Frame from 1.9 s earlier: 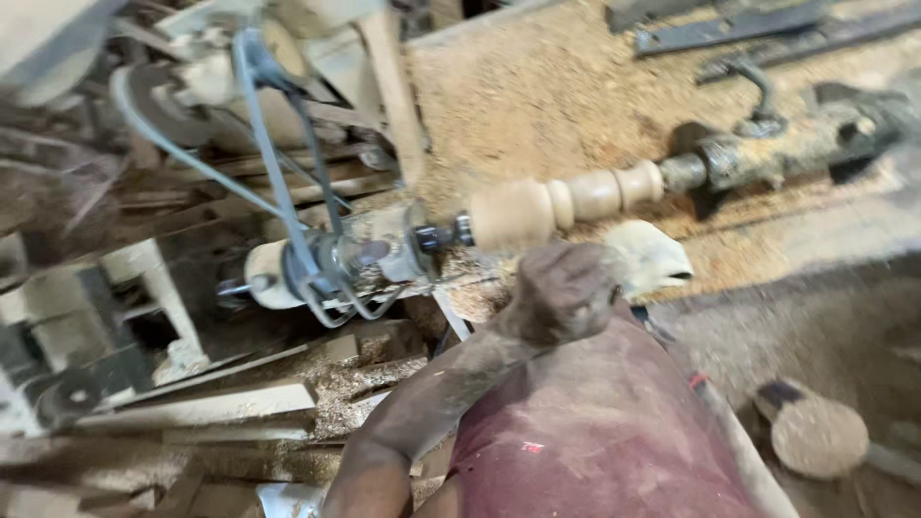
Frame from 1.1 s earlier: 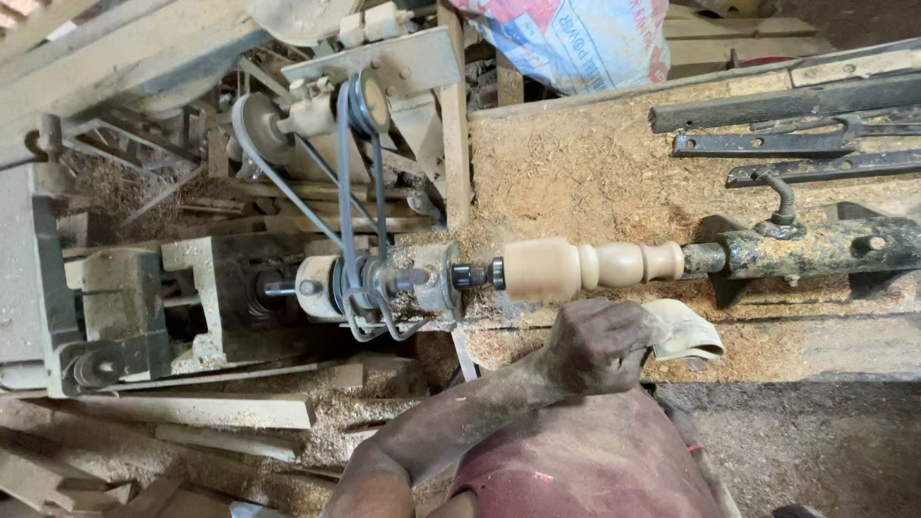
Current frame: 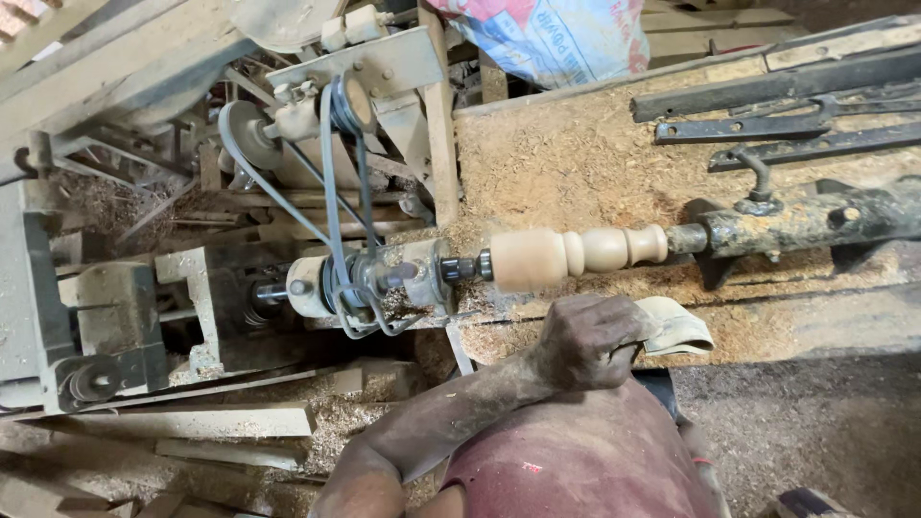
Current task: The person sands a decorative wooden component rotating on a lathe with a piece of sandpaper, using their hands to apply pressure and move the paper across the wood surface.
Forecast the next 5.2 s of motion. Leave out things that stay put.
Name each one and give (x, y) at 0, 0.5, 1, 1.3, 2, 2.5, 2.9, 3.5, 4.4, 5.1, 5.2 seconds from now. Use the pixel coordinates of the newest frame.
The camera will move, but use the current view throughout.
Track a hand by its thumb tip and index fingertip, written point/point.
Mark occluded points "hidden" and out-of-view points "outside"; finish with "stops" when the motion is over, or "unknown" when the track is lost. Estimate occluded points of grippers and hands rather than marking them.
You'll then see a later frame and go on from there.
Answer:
folded cream sandpaper: (671, 325) (697, 350) (714, 378) (747, 404) (778, 440) (762, 425) (764, 433) (755, 424) (752, 417) (774, 437) (757, 433)
left hand: (633, 343)/(643, 331) (650, 364)/(663, 353) (665, 375)/(694, 367) (696, 398)/(730, 395) (728, 442)/(766, 442) (723, 423)/(750, 426) (729, 432)/(757, 431) (716, 412)/(754, 424) (722, 398)/(751, 412) (738, 485)/(755, 440) (723, 475)/(733, 437)
right hand: (626, 420)/(644, 401) (658, 454)/(681, 425) outside/(657, 508) (676, 516)/(671, 498) (698, 506)/(691, 492) outside/(688, 511) outside/(678, 512) (676, 512)/(672, 503) outside/(658, 514) (771, 482)/(742, 449) (761, 474)/(745, 447)

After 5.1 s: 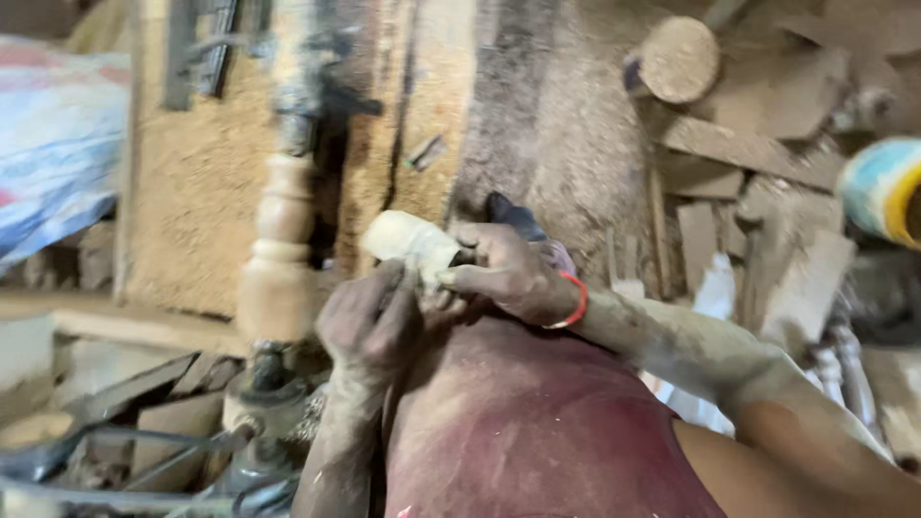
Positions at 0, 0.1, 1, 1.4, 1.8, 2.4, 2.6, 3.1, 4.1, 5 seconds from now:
folded cream sandpaper: (412, 246) (412, 254) (371, 272) (283, 262) (274, 238) (276, 249) (275, 246) stops
left hand: (450, 299)/(413, 266) (449, 296)/(418, 272) (372, 297)/(328, 251) (276, 285)/(241, 259) (277, 245)/(248, 232) (283, 253)/(269, 244) (275, 252)/(267, 237) (268, 249)/(264, 236) (269, 242)/(267, 238) (282, 244)/(267, 236)
right hand: (446, 274)/(429, 267) (440, 277)/(427, 264) (410, 280)/(402, 280) (321, 255)/(320, 261) (307, 242)/(307, 242) (312, 251)/(307, 246) (317, 250)/(304, 240) (310, 248)/(300, 241) (319, 243)/(295, 233) (331, 233)/(297, 228)

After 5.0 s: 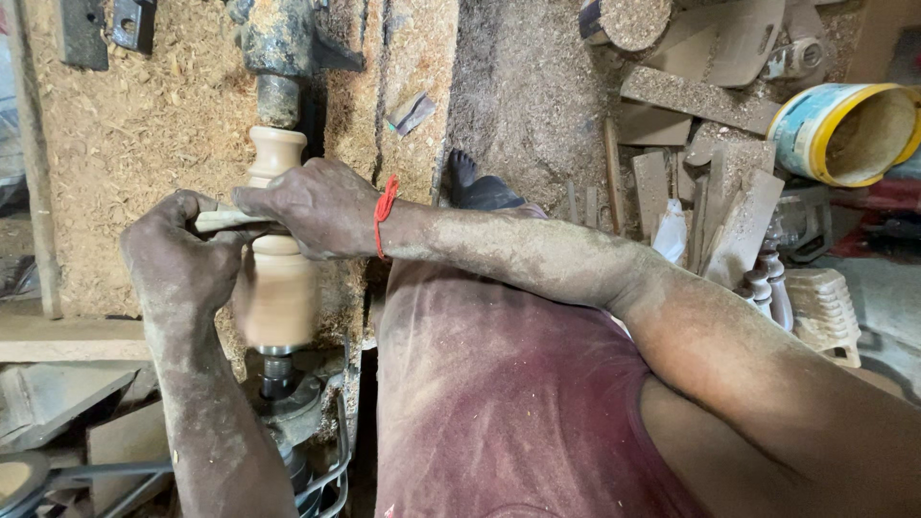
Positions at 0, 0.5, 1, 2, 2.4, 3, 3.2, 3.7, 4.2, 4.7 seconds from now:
right hand: (294, 208)/(255, 205) (287, 207)/(249, 200) (281, 212)/(248, 191) (293, 191)/(276, 202) (291, 205)/(262, 205) (291, 222)/(270, 215) (293, 222)/(268, 210) (292, 232)/(272, 214) (269, 237)/(276, 219) (252, 237)/(248, 222)

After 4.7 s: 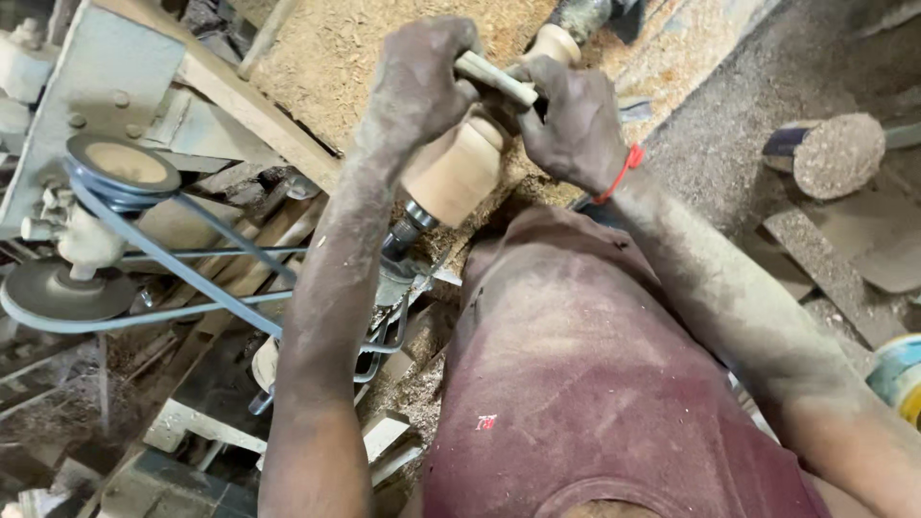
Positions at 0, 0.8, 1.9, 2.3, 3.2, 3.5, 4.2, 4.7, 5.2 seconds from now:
folded cream sandpaper: (495, 79) (492, 87) (495, 79) (498, 73) (513, 82) (480, 97) (477, 126) (471, 125) (469, 123)
left hand: (477, 74)/(467, 63) (477, 84)/(470, 79) (502, 105)/(461, 84) (499, 95)/(464, 80) (488, 92)/(488, 32) (437, 94)/(456, 77) (437, 122)/(456, 109) stops
right hand: (507, 92)/(513, 78) (513, 104)/(496, 82) (518, 102)/(500, 86) (523, 91)/(501, 76) (538, 107)/(530, 113) (505, 116)/(508, 110) (514, 133)/(488, 106) (515, 147)/(482, 106) (520, 145)/(479, 98)

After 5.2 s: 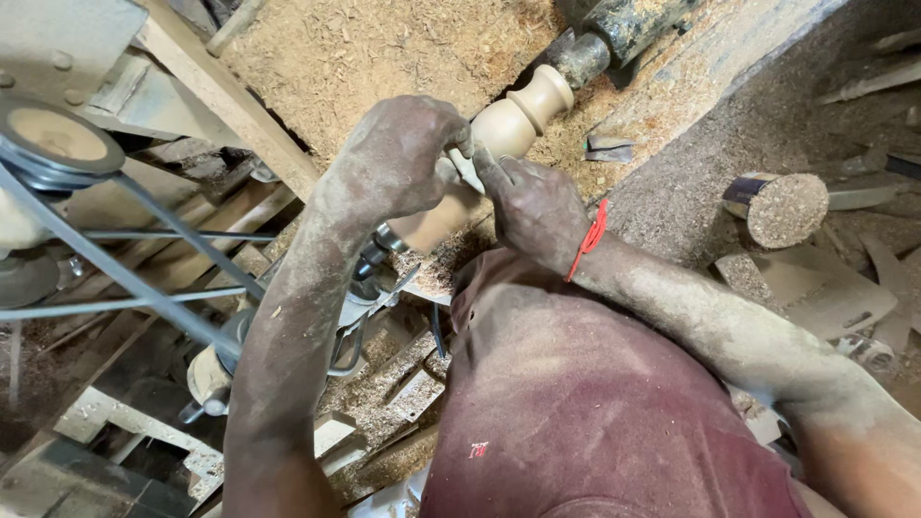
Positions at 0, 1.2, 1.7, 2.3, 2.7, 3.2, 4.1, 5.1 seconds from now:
folded cream sandpaper: (465, 168) (454, 171) (453, 171) (456, 166) (473, 133) (477, 139) stops
left hand: (438, 170)/(456, 156) (425, 175)/(456, 157) (432, 181)/(450, 156) (426, 170)/(440, 156) (470, 142)/(452, 117) (457, 145)/(466, 120) (454, 148)/(472, 112) (453, 140)/(474, 102)
right hand: (510, 194)/(478, 144) (504, 187)/(467, 144) (501, 191)/(474, 153) (499, 169)/(482, 161) (487, 160)/(490, 155) (481, 162)/(497, 152) (484, 165)/(487, 128) (486, 165)/(493, 130)

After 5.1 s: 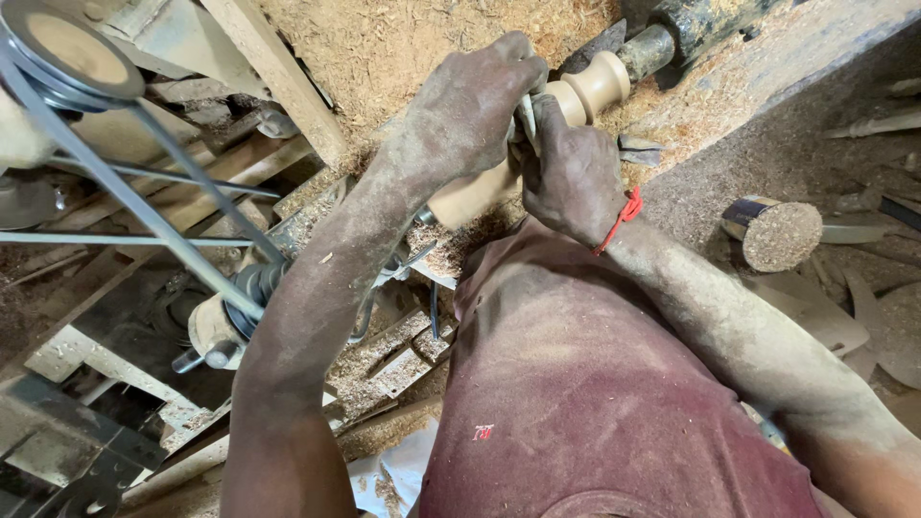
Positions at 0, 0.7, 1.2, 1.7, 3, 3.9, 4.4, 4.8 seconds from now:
folded cream sandpaper: (527, 122) (525, 119) (524, 113) (532, 105) (525, 128) (547, 114) (563, 132) (561, 146)
left hand: (497, 118)/(529, 81) (493, 115)/(528, 72) (492, 118)/(521, 78) (505, 105)/(516, 75) (497, 118)/(525, 90) (498, 104)/(550, 53) (518, 122)/(542, 74) (523, 142)/(554, 101)
right hand: (524, 150)/(540, 114) (527, 159)/(542, 99) (527, 145)/(544, 117) (528, 133)/(542, 117) (512, 142)/(519, 136) (549, 162)/(559, 158) (576, 163)/(573, 154) (560, 165)/(563, 134)

